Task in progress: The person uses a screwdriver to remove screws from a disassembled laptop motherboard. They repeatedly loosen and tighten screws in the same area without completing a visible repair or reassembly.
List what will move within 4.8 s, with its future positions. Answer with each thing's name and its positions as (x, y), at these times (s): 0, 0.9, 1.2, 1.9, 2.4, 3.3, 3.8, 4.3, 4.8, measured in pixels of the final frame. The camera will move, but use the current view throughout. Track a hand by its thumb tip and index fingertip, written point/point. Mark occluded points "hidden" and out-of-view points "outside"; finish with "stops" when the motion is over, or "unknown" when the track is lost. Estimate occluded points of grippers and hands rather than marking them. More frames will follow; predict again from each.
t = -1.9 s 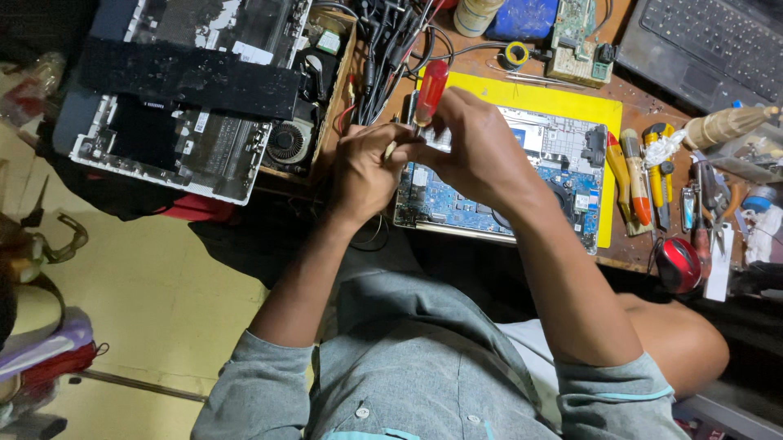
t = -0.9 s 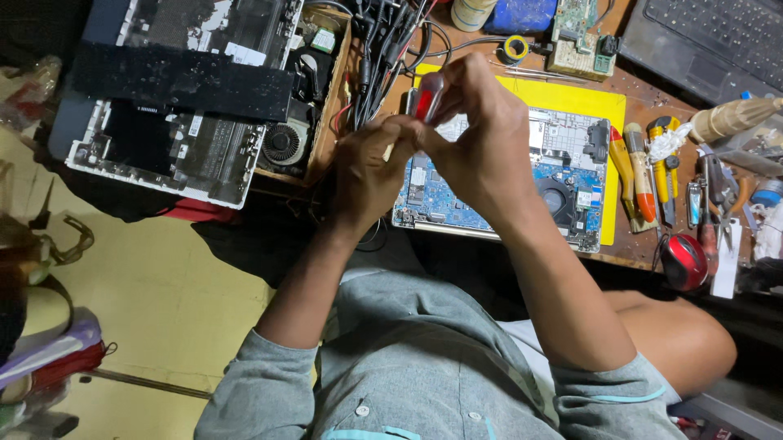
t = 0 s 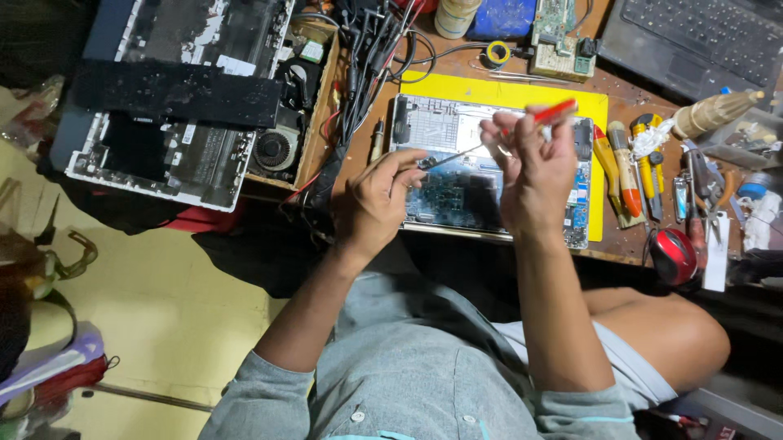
red-handled screwdriver: (504, 134) (517, 170) (517, 171) (523, 173) (542, 173) (538, 168) (509, 140) (431, 108) (422, 105)
left hand: (420, 169)/(425, 154) (456, 179)/(447, 173) (448, 177)/(449, 174) (412, 159)/(423, 170) (410, 156)/(423, 165) (408, 163)/(415, 171) (444, 150)/(452, 151) (407, 134)/(416, 134) (403, 136)/(413, 136)
right hand: (524, 118)/(529, 107) (498, 166)/(505, 166) (499, 167)/(506, 167) (517, 168)/(519, 170) (525, 162)/(532, 167) (512, 163)/(526, 166) (470, 144)/(486, 143) (420, 120)/(421, 118) (419, 116)/(418, 110)

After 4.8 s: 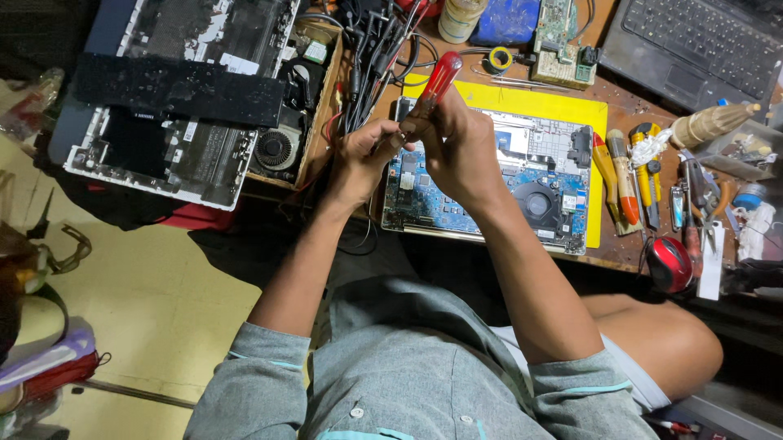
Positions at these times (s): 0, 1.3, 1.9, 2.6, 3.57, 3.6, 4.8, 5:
red-handled screwdriver: (425, 106) (403, 92) (400, 89) (547, 155) (537, 157) (539, 159) (576, 175) (573, 174)
left hand: (405, 137)/(415, 137) (407, 117)/(408, 122) (387, 134)/(414, 113) (380, 161)/(394, 148) (389, 160)/(402, 147) (391, 160)/(403, 147) (516, 195)/(525, 174) (516, 194)/(524, 172)
right hand: (422, 117)/(421, 112) (375, 104)/(413, 73) (404, 117)/(416, 83) (568, 152)/(571, 136) (556, 150)/(550, 148) (554, 152)/(548, 150) (596, 173)/(596, 163) (596, 172)/(595, 164)

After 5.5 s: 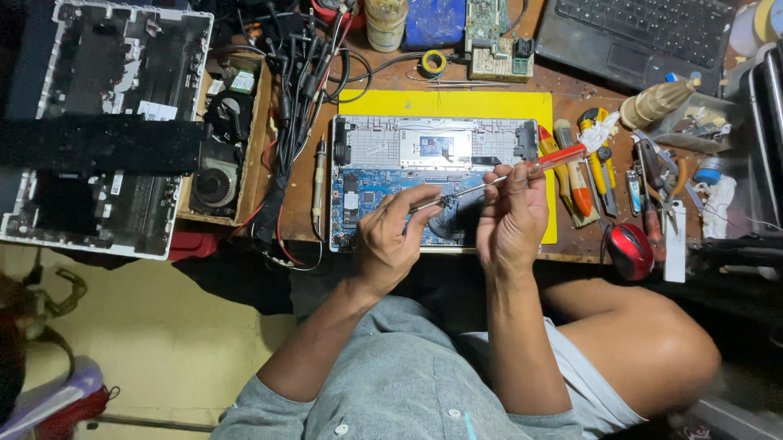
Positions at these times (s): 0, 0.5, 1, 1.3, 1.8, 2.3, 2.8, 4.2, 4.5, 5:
red-handled screwdriver: (507, 177) (504, 178) (507, 179) (512, 180) (604, 192) (630, 209) (606, 211) (498, 209) (510, 214) (514, 214)
left hand: (435, 206)/(439, 186) (432, 206)/(434, 186) (432, 203)/(432, 182) (431, 195)/(435, 190) (434, 187)/(445, 191) (465, 193)/(470, 203) (454, 202)/(460, 210) (465, 227)/(486, 227) (488, 230)/(493, 215) (481, 220)/(500, 233)
right hand: (524, 172)/(524, 167) (523, 171)/(522, 170) (521, 172)/(525, 168) (519, 173)/(527, 170) (612, 187)/(624, 179) (635, 200)/(644, 199) (606, 201)/(619, 201) (482, 222)/(501, 172) (505, 212)/(524, 192) (505, 219)/(510, 179)

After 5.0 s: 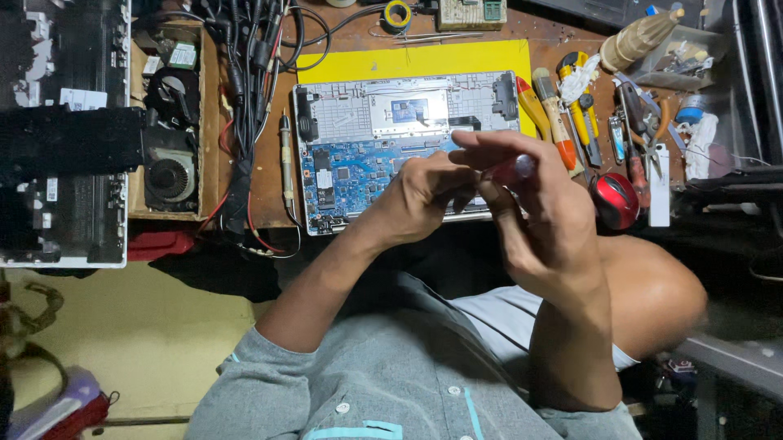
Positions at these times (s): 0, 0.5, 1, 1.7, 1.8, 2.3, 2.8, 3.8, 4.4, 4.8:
red-handled screwdriver: (492, 177) (478, 166) (483, 167) (473, 172) (472, 173) (540, 162) (522, 180) (546, 188) (539, 190) (558, 201)
left hand: (459, 187)/(479, 199) (459, 175)/(458, 191) (445, 191)/(457, 202) (453, 181)/(462, 202) (457, 185)/(462, 197) (450, 200)/(466, 176) (461, 207)/(448, 184) (453, 207)/(451, 208) (424, 204)/(438, 216) (411, 189)/(411, 187)
right hand: (483, 185)/(484, 140) (461, 183)/(473, 127) (477, 183)/(492, 137) (474, 171)/(500, 159) (470, 170)/(497, 159) (571, 156)/(583, 144) (505, 176)/(491, 175) (514, 184)/(500, 183) (503, 188)/(490, 188) (532, 193)/(518, 193)

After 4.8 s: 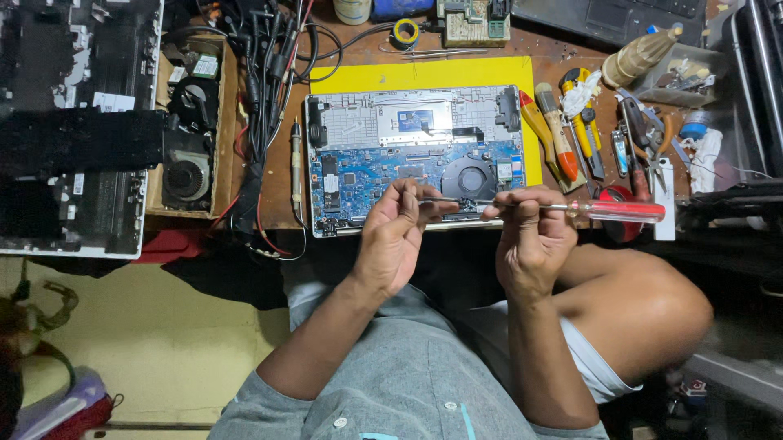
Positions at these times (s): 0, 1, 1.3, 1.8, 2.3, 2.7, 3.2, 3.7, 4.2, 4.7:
red-handled screwdriver: (557, 207) (528, 205) (490, 207) (460, 217) (431, 215) (426, 215) (436, 218) (412, 203) (531, 118) (524, 141)
left hand: (413, 192)/(414, 191) (358, 195)/(366, 180) (362, 199)/(374, 192) (390, 214)/(404, 209) (428, 215)/(422, 211) (426, 215)/(428, 214) (432, 214)/(428, 224) (425, 216)/(424, 215) (360, 169)/(382, 155) (305, 164)/(304, 132)
right hand: (531, 199)/(518, 199) (479, 202)/(473, 206) (452, 209)/(451, 217) (427, 215)/(418, 215) (404, 219)/(407, 215) (423, 214)/(426, 217) (429, 219)/(426, 189) (418, 224)/(424, 176) (528, 175)/(515, 177) (511, 186)/(531, 195)

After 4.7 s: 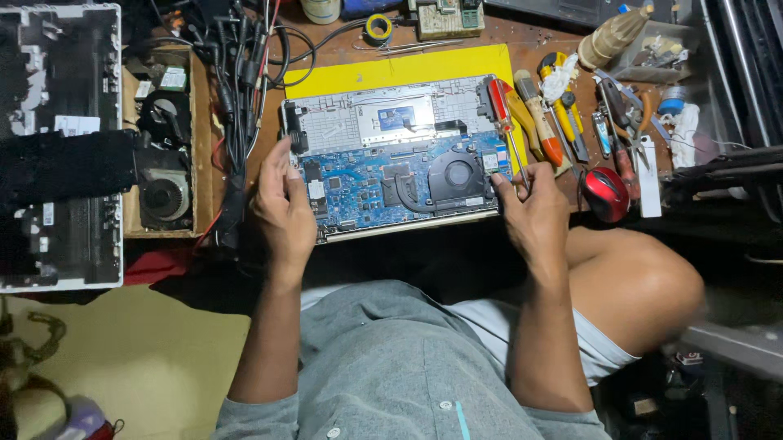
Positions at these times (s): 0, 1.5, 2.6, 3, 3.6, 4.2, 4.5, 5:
red-handled screwdriver: (508, 131) (548, 187) (595, 205) (624, 210) (652, 205) (588, 196) (539, 200) (564, 178)
left hand: (288, 173)/(284, 140) (465, 207)/(460, 198) (443, 190)/(455, 195) (469, 188)/(477, 193) (471, 183)/(481, 163) (465, 196)/(477, 180) (515, 208)/(526, 197) (530, 210)/(553, 189)
right hand: (499, 177)/(519, 184) (499, 195)/(501, 191) (538, 200)/(553, 195) (563, 200)/(579, 198) (568, 192)/(580, 197) (536, 199)/(545, 198) (520, 201)/(523, 202) (588, 177)/(601, 152)

